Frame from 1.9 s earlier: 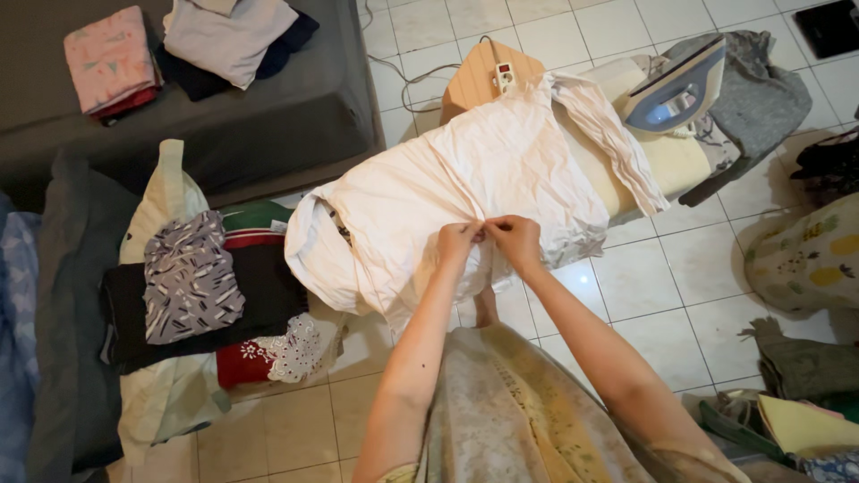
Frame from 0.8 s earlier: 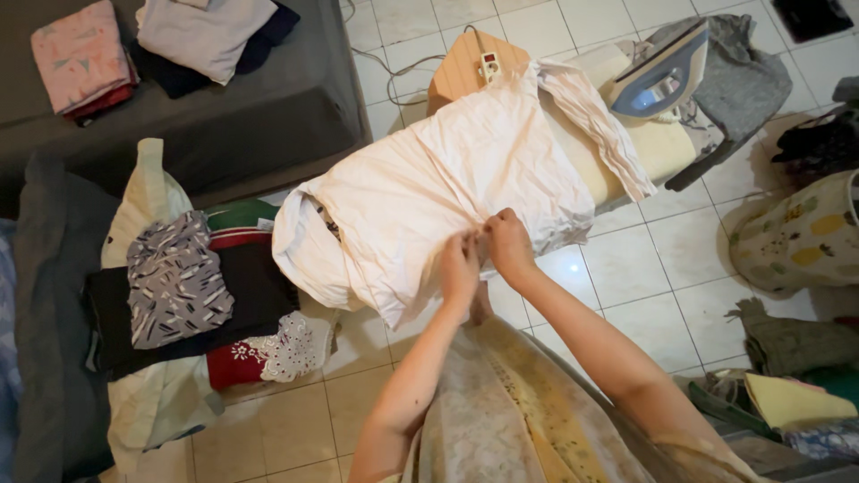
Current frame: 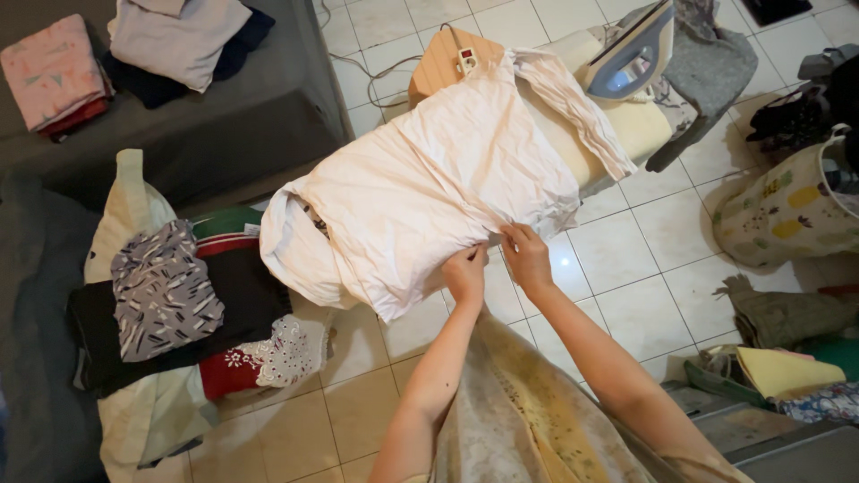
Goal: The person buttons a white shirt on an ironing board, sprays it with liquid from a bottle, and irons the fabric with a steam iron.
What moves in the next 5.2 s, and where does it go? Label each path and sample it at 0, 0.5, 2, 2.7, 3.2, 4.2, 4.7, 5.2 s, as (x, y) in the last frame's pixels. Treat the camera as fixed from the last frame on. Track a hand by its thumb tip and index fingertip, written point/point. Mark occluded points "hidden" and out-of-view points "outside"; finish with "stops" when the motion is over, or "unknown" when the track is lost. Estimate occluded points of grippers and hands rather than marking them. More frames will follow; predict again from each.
white long-sleeved shirt: (419, 190) (426, 183) (428, 201) (453, 196) (487, 150) (492, 134) (469, 134) (429, 110)
left hand: (483, 243)/(478, 246) (492, 236)/(487, 240) (487, 249)/(490, 257) (511, 253)/(512, 263) (456, 73)/(439, 89) (435, 41)/(442, 58) (393, 127)/(398, 122) (226, 59)/(179, 24)
right hand: (505, 237)/(506, 228) (501, 240)/(508, 236) (498, 255)/(502, 251) (520, 257)/(517, 256) (683, 161)/(682, 174) (718, 147)/(707, 159) (712, 106)/(706, 113) (821, 79)/(808, 86)

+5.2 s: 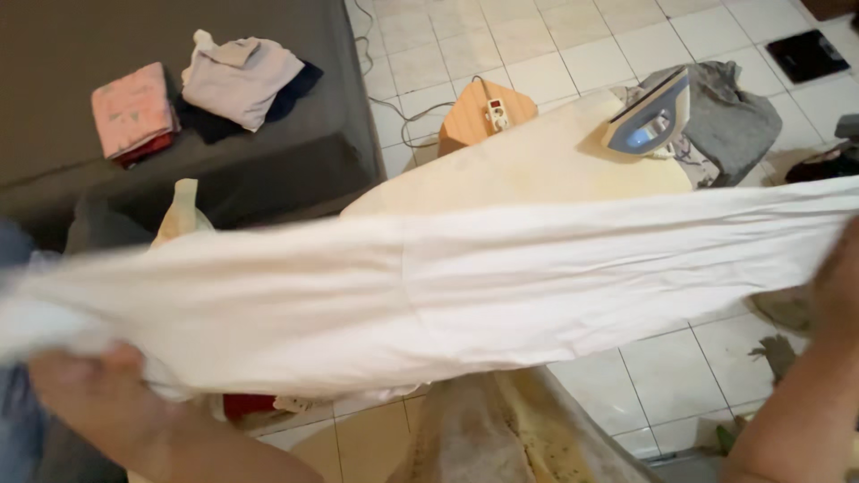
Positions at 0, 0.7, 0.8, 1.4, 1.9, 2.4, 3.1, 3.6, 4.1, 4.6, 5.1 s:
white long-sleeved shirt: (389, 295) (490, 303) (502, 307) (524, 295) (463, 430) (524, 342) (352, 346) (357, 312) (380, 320) (414, 316) (414, 336)
left hand: (169, 299)/(121, 271) (339, 329)/(313, 348) (351, 358)/(341, 373) (449, 363)/(442, 343) (501, 447)/(490, 444) (424, 351)/(431, 344) (222, 296)/(185, 258) (408, 318)/(398, 300) (443, 353)/(454, 332) (520, 355)/(531, 322) (535, 364)/(563, 328)
right hand: (789, 206)/(777, 209) (643, 179)/(641, 178) (643, 189)/(638, 187) (547, 255)/(549, 259) (601, 234)/(596, 249) (584, 308)/(591, 326) (787, 238)/(777, 275) (613, 257)/(647, 231) (638, 271)/(656, 269) (688, 252)/(676, 255) (666, 258)/(678, 242)

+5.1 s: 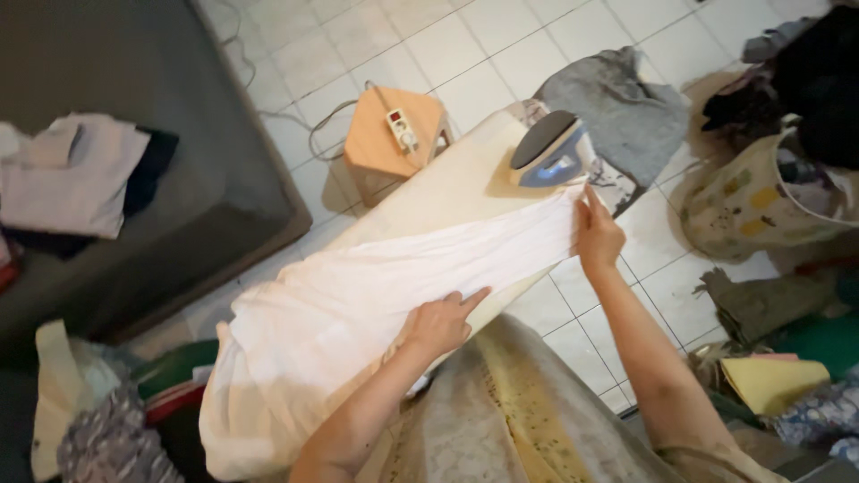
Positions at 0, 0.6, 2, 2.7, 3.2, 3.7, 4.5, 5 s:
white long-sleeved shirt: (342, 322) (499, 279) stops
clear spray bottle with blue nozzle: hidden hidden outside outside outside outside outside (714, 270)
left hand: (464, 326)/(486, 289) (579, 311)/(594, 285) outside outside outside outside outside (779, 305)/(696, 274)
right hand: (581, 203)/(589, 185) (619, 287)/(633, 263) outside outside outside unknown

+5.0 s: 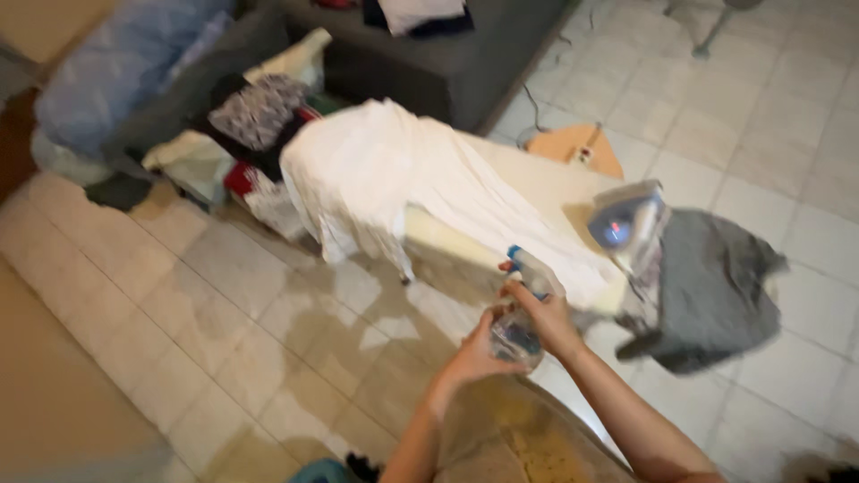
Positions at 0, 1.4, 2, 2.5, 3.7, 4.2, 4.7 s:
white long-sleeved shirt: (376, 181) (376, 181) (356, 191) (395, 196) (335, 164) (349, 162) (349, 162)
clear spray bottle with blue nozzle: (519, 319) (556, 302) (395, 286) (343, 236) (241, 241) (184, 154) (171, 85)
left hand: (525, 371)/(506, 311) (337, 232)/(334, 220) (246, 223)/(244, 217) (278, 198)/(275, 203) (191, 102)/(192, 95) (128, 198)/(123, 191) (155, 211)/(152, 202)
right hand: (512, 283)/(508, 270) (562, 245)/(571, 252) (369, 247)/(385, 252) (325, 200)/(337, 205) (237, 222)/(252, 212) (164, 155)/(178, 134) (197, 181)/(166, 153)

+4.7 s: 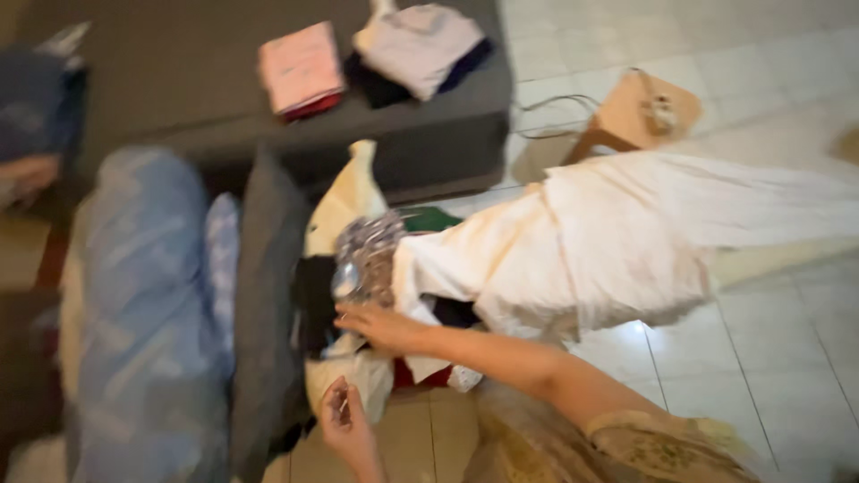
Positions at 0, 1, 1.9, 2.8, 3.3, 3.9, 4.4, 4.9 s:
white long-sleeved shirt: (570, 241) (577, 260) (524, 231) (536, 214) (520, 197) stops
blue and white steam iron: outside outside (783, 102) (620, 186) (609, 185) (602, 197) (574, 187) (722, 195)
left hand: (353, 390)/(343, 382) (655, 281)/(665, 259) (562, 182)/(557, 174) (562, 160)/(559, 162) (554, 188)/(546, 171) (586, 227)/(562, 204) (608, 248)/(585, 241) (586, 247)/(592, 235)
right hand: (374, 337)/(339, 323) outside (795, 116)/(806, 96) (610, 180)/(600, 162) (601, 173)/(594, 158) (593, 195)/(584, 177) (568, 177)/(559, 162) (717, 203)/(699, 184)

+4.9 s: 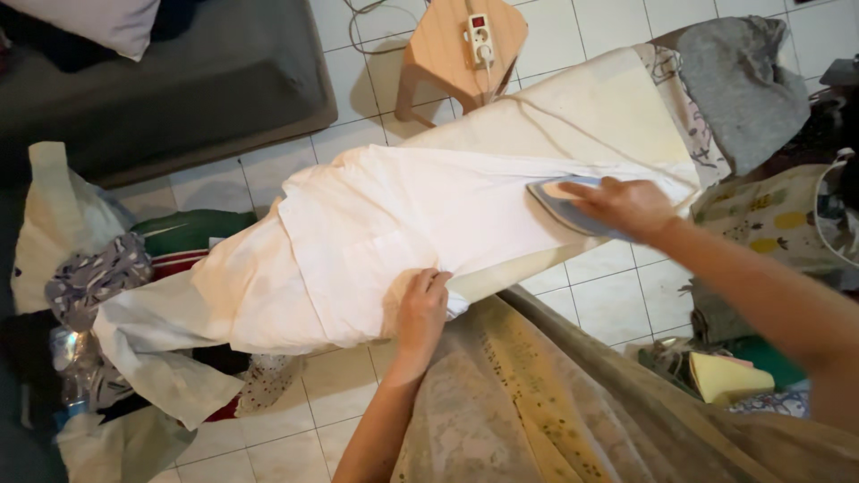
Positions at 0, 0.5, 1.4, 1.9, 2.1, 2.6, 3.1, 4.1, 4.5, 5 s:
white long-sleeved shirt: (342, 252) (342, 252) (342, 252) (368, 251) (364, 246) (361, 262) (366, 260) (380, 270) stops
blue and white steam iron: (584, 205) (588, 226) (559, 230) (612, 206) (584, 196) (575, 189) (532, 167) (493, 184) (612, 192) (644, 244)
left hand: (441, 290)/(447, 276) (432, 305)/(429, 303) (501, 161)/(498, 146) (515, 160)/(508, 157) (514, 159)/(507, 156) (457, 172)/(452, 163) (412, 174)/(405, 164) (399, 119)/(404, 109) (538, 149)/(541, 140) (560, 170)/(563, 164)
right hand: (581, 209)/(562, 188) (583, 247)/(558, 241) (555, 242)/(524, 237) (610, 225)/(578, 212) (579, 211)/(550, 198) (571, 198)/(539, 185) (528, 177)/(494, 167) (480, 182)/(461, 169) (612, 191)/(594, 167) (641, 236)/(630, 213)

